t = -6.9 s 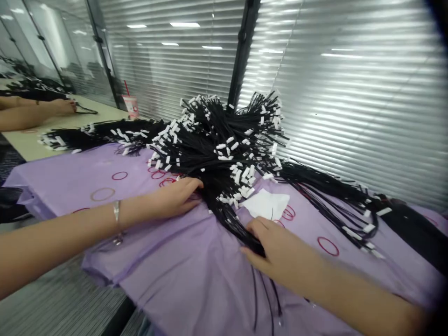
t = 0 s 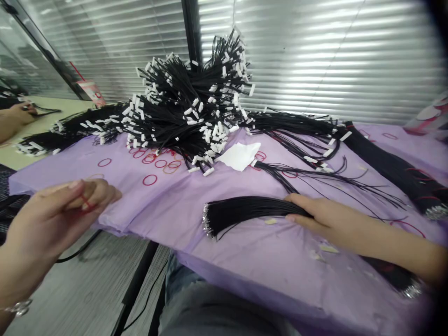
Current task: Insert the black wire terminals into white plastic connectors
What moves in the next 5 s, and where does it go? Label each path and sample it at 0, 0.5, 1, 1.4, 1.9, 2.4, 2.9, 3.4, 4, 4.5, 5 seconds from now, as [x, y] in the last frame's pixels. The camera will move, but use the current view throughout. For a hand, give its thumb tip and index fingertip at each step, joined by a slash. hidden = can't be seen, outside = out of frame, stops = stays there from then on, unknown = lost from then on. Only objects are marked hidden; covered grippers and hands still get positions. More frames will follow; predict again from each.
bundle of black wires with metal terminals: hidden hidden hidden [295, 215] [278, 211] stops
red rubber band: [87, 202] [207, 231] [284, 250] [293, 233] [264, 165] [232, 140] [263, 165] [258, 158] [254, 150] [239, 142] [246, 175]
left hand: [100, 185]/[74, 219] [136, 204]/[155, 187] [194, 236]/[213, 224] [290, 250]/[285, 248] [263, 171]/[260, 168] [240, 144]/[233, 134] [255, 172]/[250, 166] [256, 194]/[231, 196] [226, 134]/[228, 137] [223, 140]/[236, 105] [253, 156]/[252, 127]

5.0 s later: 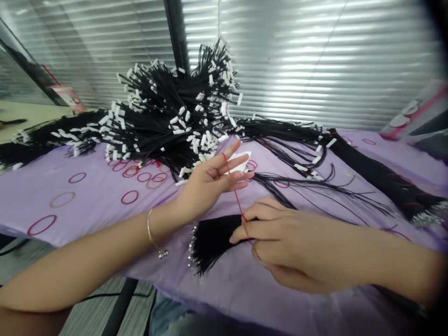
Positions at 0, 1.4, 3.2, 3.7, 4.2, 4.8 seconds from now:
red rubber band: [237, 196] [247, 228] [60, 315] [135, 162] [154, 132] [168, 100]
left hand: [243, 173]/[241, 141] [265, 274]/[293, 208] [212, 151]/[207, 126] [154, 160]/[170, 129] [136, 89]/[124, 68] [158, 122]/[165, 99]
right hand: [270, 265]/[269, 271] [291, 223]/[265, 204] unknown

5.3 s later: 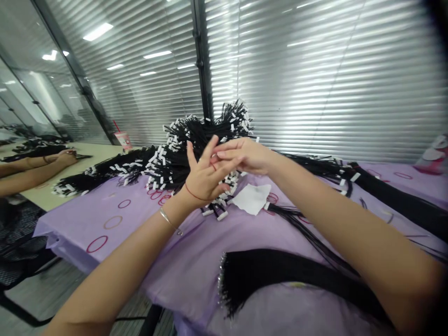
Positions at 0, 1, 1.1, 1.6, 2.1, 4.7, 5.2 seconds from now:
red rubber band: [197, 194] [288, 284] [290, 288] [247, 300] outside [293, 270] [302, 232]
left hand: [234, 192]/[245, 162] outside/[314, 305] outside/[314, 305] outside outside [269, 277]/[270, 265] [266, 279]/[273, 266]
right hand: [218, 153]/[211, 154] [292, 265]/[261, 267] [284, 268]/[256, 273] [266, 294]/[255, 286] outside outside/[244, 220] [318, 289]/[271, 188]

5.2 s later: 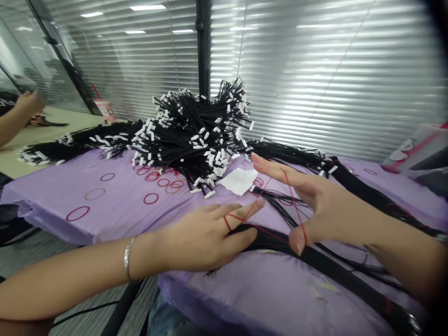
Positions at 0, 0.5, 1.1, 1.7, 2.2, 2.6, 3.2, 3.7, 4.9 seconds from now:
bundle of black wires with metal terminals: [311, 257] [311, 257] [311, 257] [311, 257] [311, 257] [311, 257] [311, 257] [311, 257] [290, 243]
red rubber band: [280, 205] [273, 191] [236, 222] [244, 209] [250, 199] [257, 188] [258, 195] hidden [286, 199]
left hand: [243, 244]/[250, 234] [242, 234]/[249, 229] [242, 242]/[239, 239] [286, 248]/[272, 227] [313, 212]/[272, 214] [251, 184]/[256, 184] [245, 200]/[254, 188] [198, 175]/[204, 171] [308, 267]/[302, 249]
right hand: [285, 249]/[258, 166] [284, 202]/[265, 158] [265, 223]/[262, 221] [259, 217]/[259, 219] [273, 196]/[266, 207] [262, 195]/[270, 204] [259, 198]/[263, 200] [275, 200]/[284, 194] unknown

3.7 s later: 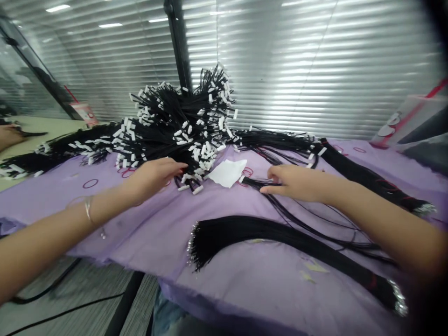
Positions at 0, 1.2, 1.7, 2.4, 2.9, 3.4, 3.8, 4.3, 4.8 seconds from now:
bundle of black wires with metal terminals: [294, 237] [276, 230] [341, 203] [328, 224] stops
white connector with black wires attached: [270, 187] hidden hidden [250, 162] [260, 185] [284, 209] [283, 217] [279, 218] [275, 217]
single black wire: hidden hidden [248, 238] [299, 249] [260, 260] [272, 246] [275, 229] [274, 228] [268, 226]
left hand: [180, 171]/[188, 166] [297, 250]/[291, 233] [375, 222]/[369, 214] [242, 161]/[244, 168] [239, 183]/[239, 185] [255, 212]/[256, 217] [263, 223]/[262, 229] [260, 225]/[259, 231] [259, 226]/[258, 229]

